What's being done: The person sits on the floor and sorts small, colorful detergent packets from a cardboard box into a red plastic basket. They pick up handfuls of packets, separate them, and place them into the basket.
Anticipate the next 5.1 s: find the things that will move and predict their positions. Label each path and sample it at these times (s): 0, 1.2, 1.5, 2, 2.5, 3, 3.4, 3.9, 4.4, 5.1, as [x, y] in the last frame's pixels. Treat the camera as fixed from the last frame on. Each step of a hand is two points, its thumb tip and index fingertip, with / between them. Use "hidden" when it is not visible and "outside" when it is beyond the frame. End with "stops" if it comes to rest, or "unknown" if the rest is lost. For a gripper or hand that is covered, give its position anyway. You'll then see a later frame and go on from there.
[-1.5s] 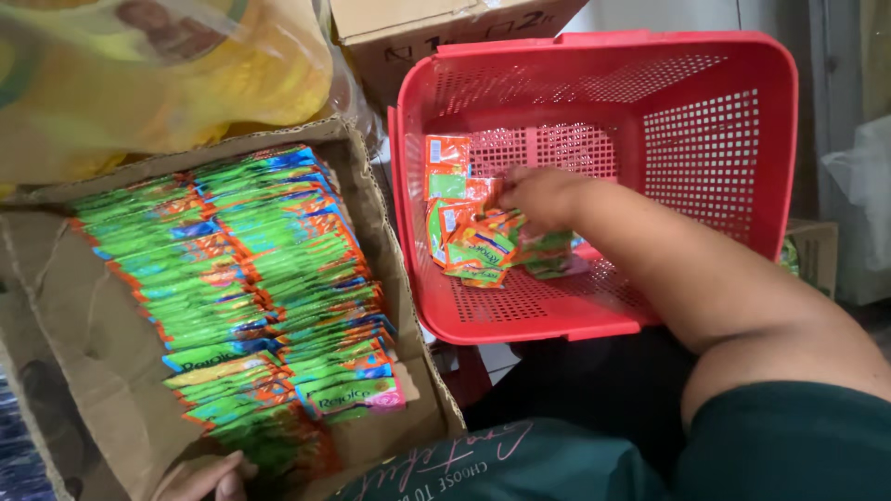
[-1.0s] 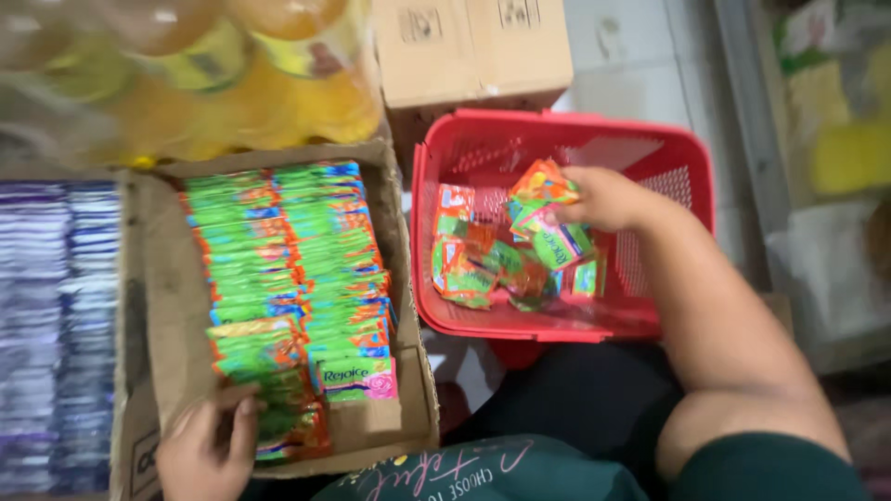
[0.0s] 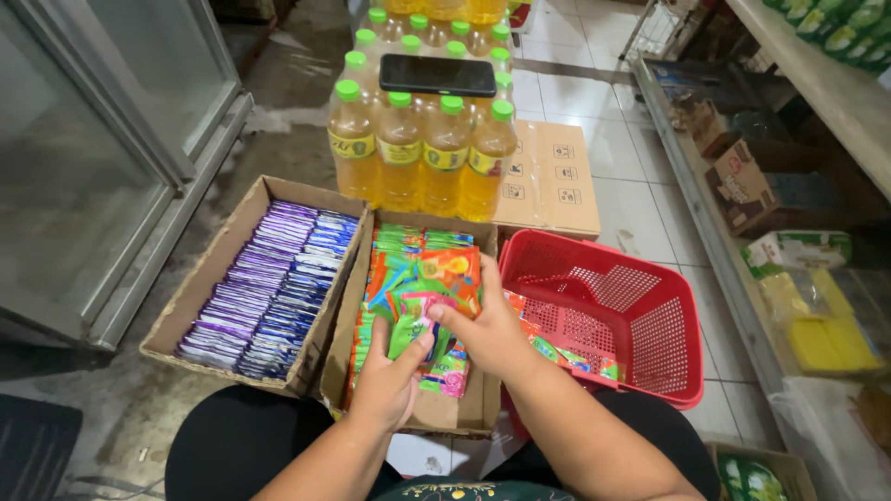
bunch of green Rejoice sachets: [425, 292] [423, 309] [418, 319] [428, 331] [413, 323] [405, 316] [353, 292] [364, 292] [364, 291] [391, 304]
green and pink sachet: [420, 324] [425, 330] [418, 337] [428, 333] [422, 331] [443, 302] [438, 359] [438, 369] [439, 354] [432, 353]
green and orange 3-in-1 sachet: hidden hidden hidden hidden hidden [422, 314] [374, 288] [385, 291] [385, 290] [411, 305]
left hand: [427, 340]/[407, 300] [427, 322]/[412, 296] [425, 332]/[411, 305] [415, 335]/[419, 314] [419, 332]/[417, 313] [405, 324]/[400, 300] [350, 306]/[331, 286] [362, 307]/[345, 285] [361, 305]/[345, 285] [390, 316]/[373, 290]
right hand: [434, 308]/[455, 256] [447, 320]/[447, 292] [448, 328]/[454, 282] [456, 322]/[457, 302] [441, 337]/[423, 302] [458, 301]/[468, 294] [462, 357]/[450, 348] [456, 385]/[445, 368] [463, 391]/[442, 360] [451, 318]/[450, 296]

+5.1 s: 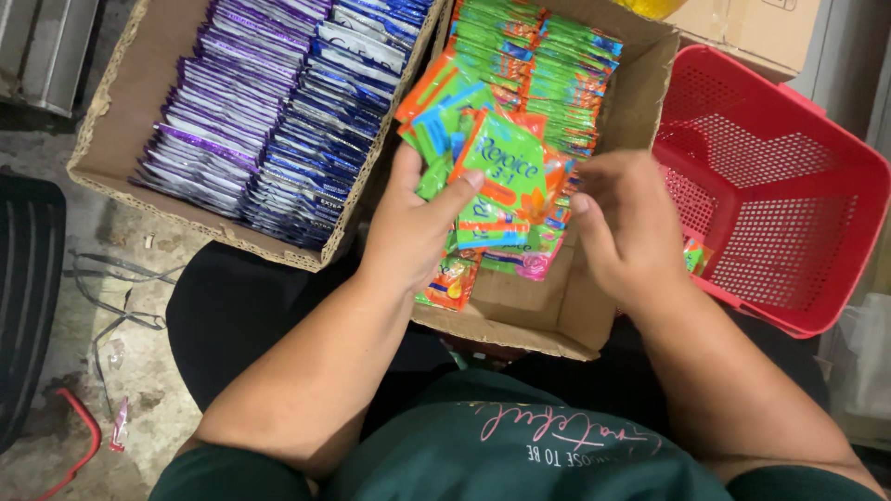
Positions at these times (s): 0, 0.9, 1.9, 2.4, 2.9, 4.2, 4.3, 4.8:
bunch of green Rejoice sachets: [480, 156] [433, 125] [447, 134] [469, 146] [504, 214] [430, 122] stops
green and orange 3-in-1 sachet: [512, 167] [512, 241] [513, 251] [516, 245] hidden hidden hidden hidden
green and orange sachet with blue stripe: hidden [466, 135] [476, 145] [497, 163] [521, 249] [514, 251] [515, 249] [516, 243]
left hand: [478, 179]/[452, 121] [449, 158]/[410, 105] [460, 169]/[424, 116] [478, 183]/[446, 119] [516, 257]/[507, 189] [447, 157]/[410, 108] stops
right hand: [571, 209]/[582, 172] [532, 262]/[517, 246] [529, 285]/[505, 267] [537, 283]/[528, 261] [534, 274]/[511, 210] [517, 292]/[498, 260] [522, 295]/[499, 268] [524, 291]/[504, 260]

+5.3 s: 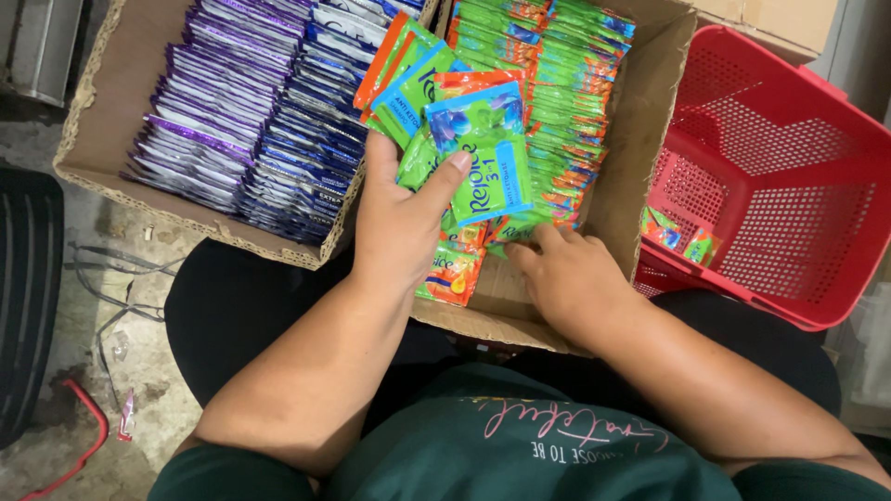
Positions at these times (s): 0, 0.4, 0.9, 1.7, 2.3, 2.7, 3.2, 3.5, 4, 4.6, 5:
bunch of green Rejoice sachets: [445, 125] [471, 142] [515, 196] [461, 124] [458, 124] [463, 123] [459, 123] [457, 124] [469, 133] [514, 178] [461, 132]
green and orange sachet with blue stripe: [521, 230] [524, 259] hidden hidden hidden hidden hidden hidden hidden hidden hidden
green and blue sachet: [480, 153] [499, 176] [519, 254] [529, 254] [514, 260] [521, 255] [522, 258] [519, 249] [516, 251] [517, 266] [517, 266]
green and orange sachet with blue stripe: hidden hidden hidden [501, 145] [499, 145] [504, 145] [500, 144] [499, 145] [508, 154] [544, 201] [575, 203]
green and blue sachet: hidden hidden hidden [425, 97] [424, 99] [427, 97] [421, 97] [419, 96] [435, 104] [442, 100] [448, 97]
left hand: [462, 160]/[424, 104] [483, 179]/[451, 114] [521, 232]/[516, 171] [452, 153]/[432, 107] [452, 154]/[431, 106] [454, 154]/[435, 107] [451, 153]/[432, 111] [449, 153]/[431, 108] [459, 161]/[438, 109] [509, 211]/[502, 157] [465, 157]/[445, 107]
right hand: [531, 277]/[513, 250] [558, 242]/[553, 217] [544, 252]/[528, 210] [559, 264]/[544, 248] [534, 269]/[538, 248] [546, 257]/[532, 244] [544, 292]/[530, 255] [544, 289]/[514, 241] [535, 286]/[515, 240] [544, 236]/[594, 130] [587, 218]/[620, 162]

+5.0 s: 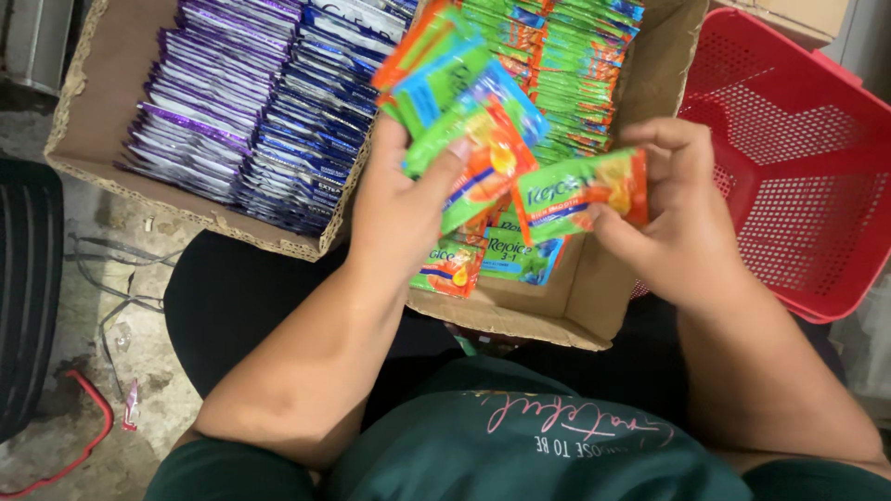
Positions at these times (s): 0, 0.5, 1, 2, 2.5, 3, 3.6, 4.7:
bunch of green Rejoice sachets: [459, 118] [449, 108] [454, 109] [472, 122] [503, 140] [465, 116] [466, 114] [432, 104]
green and orange sachet with blue stripe: [579, 193] [520, 260] [516, 262] [522, 257] hidden hidden hidden hidden
green and orange sachet with blue stripe: [473, 164] [467, 153] [473, 150] [495, 178] [519, 245] [525, 246] [520, 250] hidden
green and blue sachet: hidden [495, 90] [500, 89] [505, 108] [519, 175] [491, 140] [495, 142] [528, 253]
green and blue sachet: [445, 81] [428, 76] [431, 74] [454, 87] [499, 121] [447, 89] [451, 90] [448, 114]
left hand: [464, 145]/[442, 92] [453, 134]/[433, 86] [458, 136]/[437, 89] [465, 153]/[448, 93] [486, 171]/[477, 111] [451, 146]/[433, 84] [458, 148]/[435, 87] [437, 131]/[416, 84]
right hand: [591, 208]/[626, 149] [536, 250]/[544, 229] [546, 270]/[554, 254] [548, 218]/[562, 192] [542, 230]/[541, 196] [544, 255]/[554, 238] [528, 282]/[507, 261] [553, 265]/[531, 253]

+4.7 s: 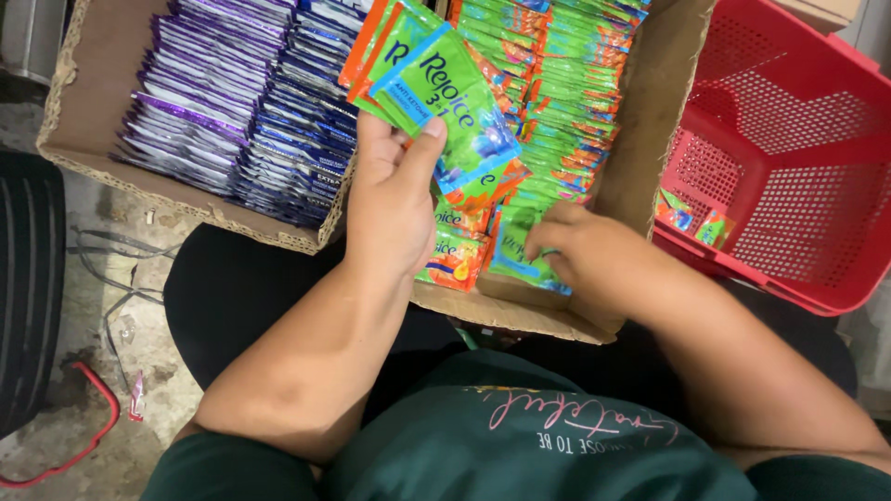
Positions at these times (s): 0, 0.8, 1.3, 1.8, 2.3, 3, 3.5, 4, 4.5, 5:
bunch of green Rejoice sachets: [432, 97] [439, 98] [483, 109] [430, 95] [460, 112] [459, 93] [516, 144] [465, 83] [514, 123] hidden
green and blue sachet: [448, 109] [457, 120] [554, 172] [522, 247] [525, 264] hidden hidden hidden hidden hidden
green and orange 3-in-1 sachet: [487, 181] [493, 188] [483, 170] [472, 150] [487, 173] [523, 268] [523, 274] hidden hidden hidden
green and orange 3-in-1 sachet: [397, 63] [408, 60] [486, 107] [416, 68] [455, 88] [467, 97] [567, 183] [525, 266] [526, 273] hidden
green and orange 3-in-1 sachet: hidden hidden hidden hidden hidden [409, 58] [515, 140] [465, 83] [514, 123] [470, 242]
left hand: [437, 126]/[416, 77] [449, 135]/[425, 82] [497, 163]/[479, 105] [446, 126]/[416, 73] [481, 156]/[451, 94] [465, 130]/[453, 89] [523, 186]/[528, 159] [450, 123]/[459, 95] [506, 169]/[502, 129] [403, 107]/[371, 56]
right hand: [554, 262]/[532, 250] [544, 239]/[537, 223] [575, 178]/[591, 163] [530, 258]/[536, 239] [564, 197]/[570, 172] [532, 257]/[537, 243] [575, 186]/[573, 157] [535, 272]/[537, 247] [591, 166]/[584, 152] [489, 252]/[490, 225]

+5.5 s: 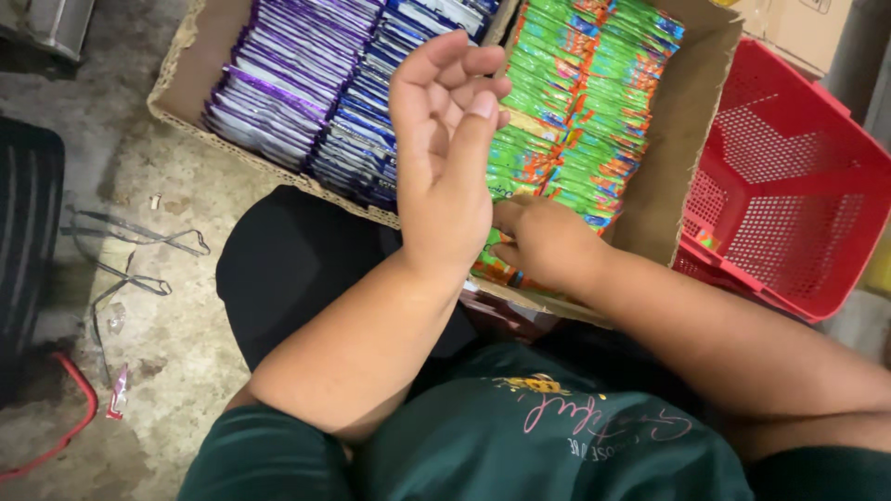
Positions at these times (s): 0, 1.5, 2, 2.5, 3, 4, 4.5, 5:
small bunch of green and orange sachets: hidden [767, 287] [767, 287] [760, 280] [767, 275] [723, 233] [722, 230] [730, 222]
left hand: [485, 106]/[460, 55] [589, 236]/[585, 224] [448, 239]/[452, 236] [414, 236]/[421, 235] [441, 231]/[448, 218] [446, 224]/[469, 199] [446, 225]/[468, 197] [460, 226]/[485, 196]
right hand: [498, 253]/[495, 225] [783, 228]/[792, 202] [768, 264]/[782, 255] [756, 263]/[766, 259] [754, 262]/[747, 249] [700, 249]/[723, 225] [705, 256]/[723, 220] [719, 246]/[722, 225]

